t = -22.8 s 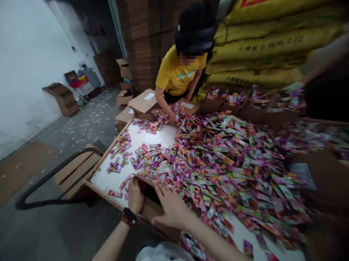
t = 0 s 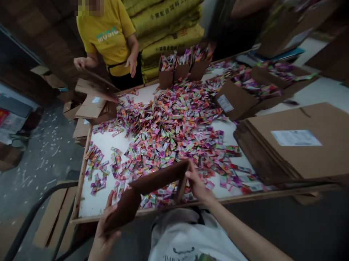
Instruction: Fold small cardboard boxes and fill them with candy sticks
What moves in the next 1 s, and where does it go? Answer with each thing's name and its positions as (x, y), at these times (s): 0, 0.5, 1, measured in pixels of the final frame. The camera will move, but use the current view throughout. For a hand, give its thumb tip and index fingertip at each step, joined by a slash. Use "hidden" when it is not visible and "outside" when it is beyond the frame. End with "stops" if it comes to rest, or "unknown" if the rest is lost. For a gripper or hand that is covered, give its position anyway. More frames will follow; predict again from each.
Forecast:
small brown cardboard box with white label: (150, 192) (153, 198) (158, 201)
left hand: (121, 224)/(119, 205) (140, 205)/(141, 200) (147, 207)/(144, 183)
right hand: (182, 174)/(177, 159) (164, 189)/(156, 173) (171, 226)/(151, 206)

